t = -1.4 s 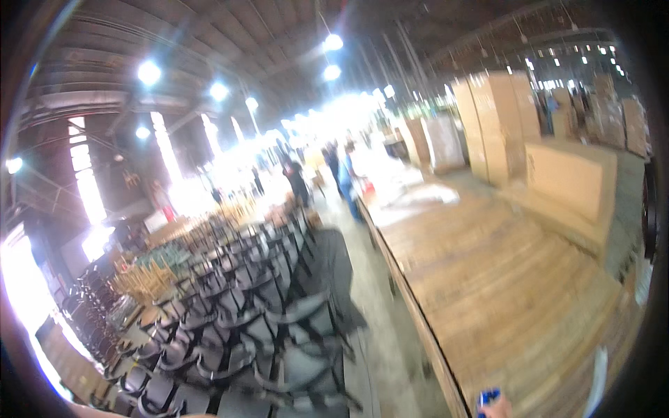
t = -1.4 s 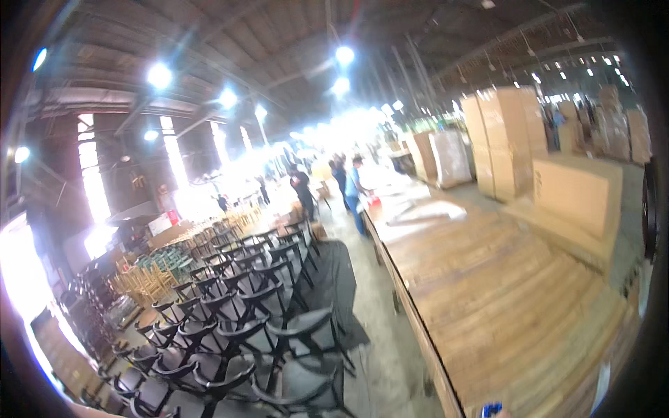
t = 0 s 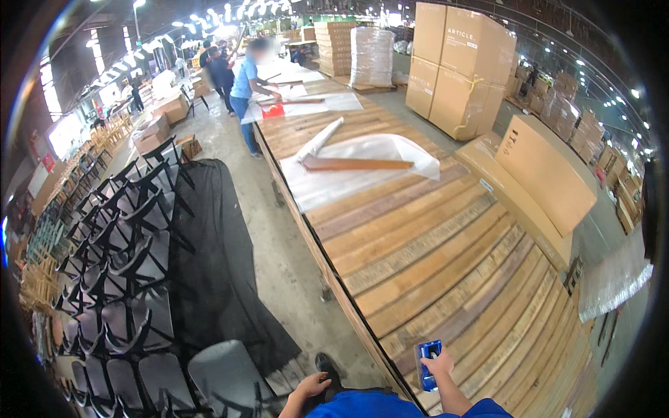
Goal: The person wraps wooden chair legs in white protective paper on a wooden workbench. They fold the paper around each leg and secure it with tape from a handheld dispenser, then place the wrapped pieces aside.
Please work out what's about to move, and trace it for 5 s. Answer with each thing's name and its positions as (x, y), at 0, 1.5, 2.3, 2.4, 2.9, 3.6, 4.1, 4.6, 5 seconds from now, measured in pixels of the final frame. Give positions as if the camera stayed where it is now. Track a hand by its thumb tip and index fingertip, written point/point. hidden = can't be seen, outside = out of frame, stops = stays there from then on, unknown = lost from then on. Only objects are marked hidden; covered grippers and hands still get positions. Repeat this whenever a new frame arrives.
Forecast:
blue tape dispenser: (429, 364) (388, 256) stops
V-shaped wooden chair leg: (332, 164) (332, 164) (332, 164) (332, 164) (359, 174) (359, 168) (346, 171) (351, 152) (371, 145)
white protective paper sheet: (350, 172) (350, 172) (375, 174) (377, 169) (374, 162) (377, 154) stops
left hand: (330, 381)/(325, 374) (353, 146)/(356, 146) (420, 142)/(419, 142) (419, 138)/(417, 138) (412, 136)/(411, 136) (372, 121)/(369, 111) (326, 143)/(320, 143) (317, 137)/(309, 135) (328, 137)/(322, 139)
right hand: (423, 360)/(439, 350) (358, 186)/(370, 191) (358, 191)/(365, 195) (359, 189)/(366, 194) (374, 164)/(387, 171) (372, 166)/(386, 171) (344, 165)/(357, 177) (349, 153)/(362, 160) (371, 145)/(386, 149)

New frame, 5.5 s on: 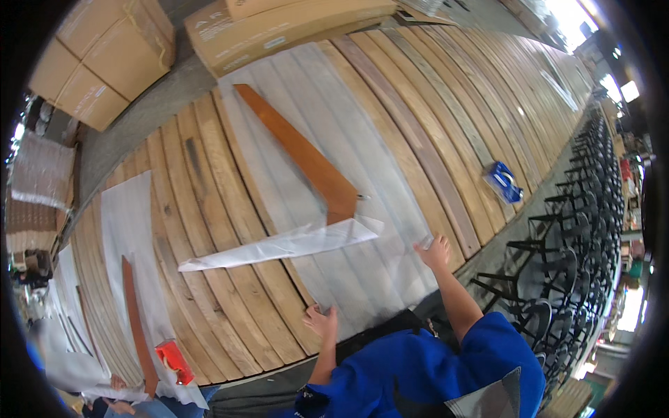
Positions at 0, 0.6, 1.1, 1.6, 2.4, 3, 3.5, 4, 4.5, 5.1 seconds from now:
V-shaped wooden chair leg: (319, 172) (319, 172) (319, 172) (319, 172) (319, 172) (319, 172) (319, 172) (300, 155) (255, 127) (243, 221)
white protective paper sheet: (329, 183) (335, 194) (318, 178) (323, 172) (311, 155) (297, 180) (291, 164) (291, 155) (292, 80) (292, 98)
left hand: (332, 308)/(316, 307) (341, 325)/(336, 322) (268, 246)/(272, 239) (345, 220)/(339, 201) (347, 188)/(346, 176) (338, 268)/(334, 260) (330, 182)/(306, 167) (332, 175)/(311, 172) (263, 156)/(264, 134) (299, 280)/(278, 233)
right hand: (418, 246)/(437, 236) (419, 257)/(426, 258) (381, 160)/(375, 164) (380, 182)/(395, 179) (375, 206)/(372, 201) (368, 252)/(364, 244) (361, 236)/(362, 227) (281, 145)/(297, 128) (276, 169)/(295, 141) (143, 52)/(137, 76)

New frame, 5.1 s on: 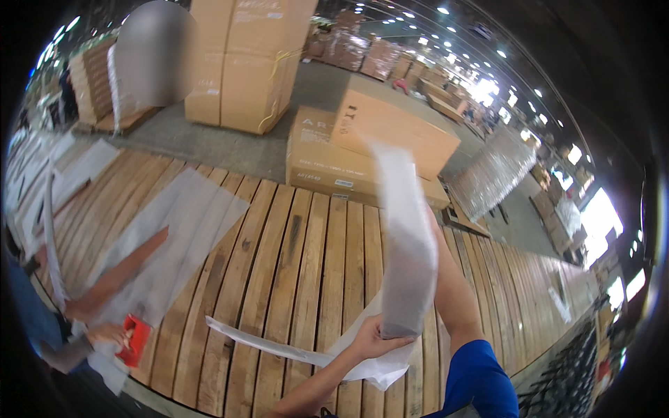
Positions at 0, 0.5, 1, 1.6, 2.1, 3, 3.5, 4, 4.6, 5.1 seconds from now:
blue tape dispenser: (488, 362) (488, 362) (488, 362) (488, 362) (488, 362) (488, 362) (481, 363) (448, 379) (426, 384) (430, 388)
V-shaped wooden chair leg: (403, 303) (374, 324) (369, 325) (379, 366) (367, 372) (412, 380) (386, 372) (390, 371) (396, 382) (400, 377)
white protective paper sheet: (406, 256) (391, 273) (345, 274) (394, 325) (344, 342) (384, 366) (386, 373) (380, 372) (360, 374) (355, 346)
left hand: (412, 343)/(407, 318) (384, 333)/(378, 314) (371, 339)/(383, 328) (349, 340)/(362, 328) (390, 389)/(388, 364) (326, 321)/(285, 291) (383, 313)/(344, 285) (316, 360)/(275, 319) (340, 393)/(303, 341) (358, 359)/(344, 330)
right hand: (408, 185)/(386, 186) (497, 329)/(497, 316) (302, 327)/(303, 320) (335, 305)/(332, 320) (423, 360)/(410, 361) (411, 387)/(420, 379) (471, 364)/(484, 349) (442, 374)/(453, 370) (423, 392)/(420, 395) (419, 409)/(415, 412)

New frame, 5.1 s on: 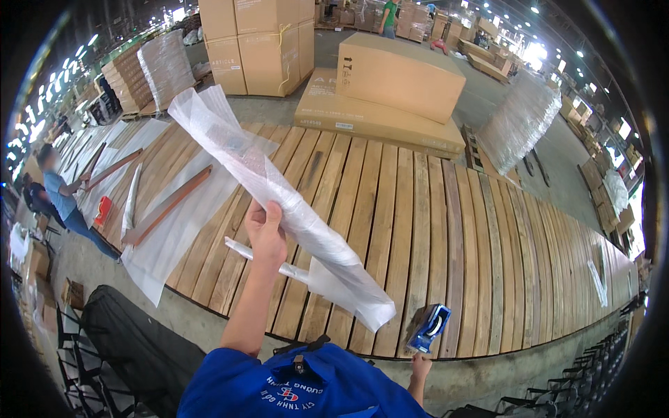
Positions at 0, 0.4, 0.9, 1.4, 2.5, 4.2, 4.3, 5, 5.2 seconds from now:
V-shaped wooden chair leg: (308, 232) (302, 238) (277, 232) (322, 217) (371, 268) stops
white protective paper sheet: (277, 199) (272, 201) (247, 201) (309, 181) (374, 253) (358, 284) (357, 283) (365, 286) (372, 281)
left hand: (272, 205)/(274, 188) (272, 221)/(276, 200) (268, 243)/(274, 219) (291, 191)/(297, 171) (351, 283)/(345, 282) (337, 294)/(334, 289) (337, 295)/(334, 289) (343, 304)/(340, 291) (349, 306)/(345, 294)
right hand: (417, 355)/(414, 358) (391, 306)/(387, 312) (270, 225)/(307, 250) (367, 270)/(385, 255) (378, 253)/(380, 258) (419, 340)/(423, 340) (419, 342)/(422, 342) (417, 359)/(410, 364) (416, 366)/(411, 372)

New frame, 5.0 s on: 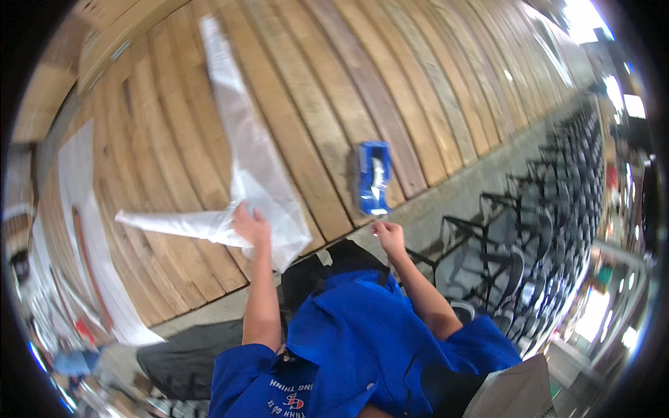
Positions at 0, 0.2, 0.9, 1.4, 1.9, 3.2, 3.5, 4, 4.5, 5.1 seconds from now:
blue tape dispenser: (374, 178) (374, 178) (374, 178) (374, 178) (374, 178) (261, 286) (221, 282) (198, 278) (194, 283) (194, 283)
white protective paper sheet: (259, 183) (262, 176) (236, 154) (246, 157) stops
white protective paper sheet: (90, 240) (90, 240) (90, 240) (90, 240) (90, 240) (90, 240) (90, 240) (90, 240) (90, 284) (79, 270)
left hand: (257, 209)/(243, 200) (263, 210)/(249, 201) (268, 208)/(258, 197) (271, 206)/(265, 202) (266, 225)/(258, 210) (243, 332)/(242, 328) (244, 351)/(244, 348) (205, 350)/(209, 348) (110, 335)/(112, 333) (96, 302)/(94, 309)
right hand: (378, 222)/(375, 229) (383, 227)/(383, 235) (241, 188)/(254, 184) (257, 191)/(279, 184) (297, 184)/(314, 176) (264, 285)/(248, 248) (224, 284)/(209, 253) (200, 279)/(199, 241) (121, 300)/(125, 286) (93, 290)/(98, 280)

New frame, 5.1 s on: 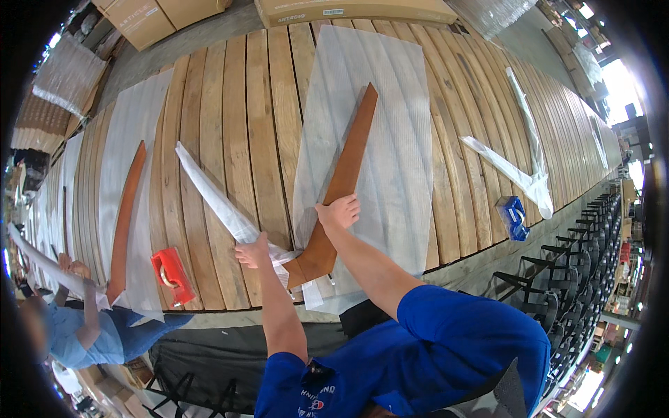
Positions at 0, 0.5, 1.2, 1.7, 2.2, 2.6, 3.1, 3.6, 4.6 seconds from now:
V-shaped wooden chair leg: (337, 204) (364, 175) (364, 121) stops
white protective paper sheet: (371, 172) (371, 172) (371, 172) (369, 180) (381, 144) (401, 137) (401, 133) (404, 132) (389, 117)
left hand: (265, 235)/(238, 247) (299, 226)/(279, 244) (301, 262)/(274, 257) (305, 283)/(300, 279) (278, 193)/(282, 190) (351, 218)/(340, 199) (367, 192)/(374, 174) (373, 177)/(379, 164) (368, 179)/(372, 168)
right hand: (317, 208)/(356, 195) (347, 173)/(378, 154) (409, 212)/(426, 204) (398, 256)/(401, 257) (407, 185)/(401, 186) (419, 195)/(421, 184) (428, 209)/(427, 209) (405, 214)/(403, 217) (380, 209)/(381, 197)

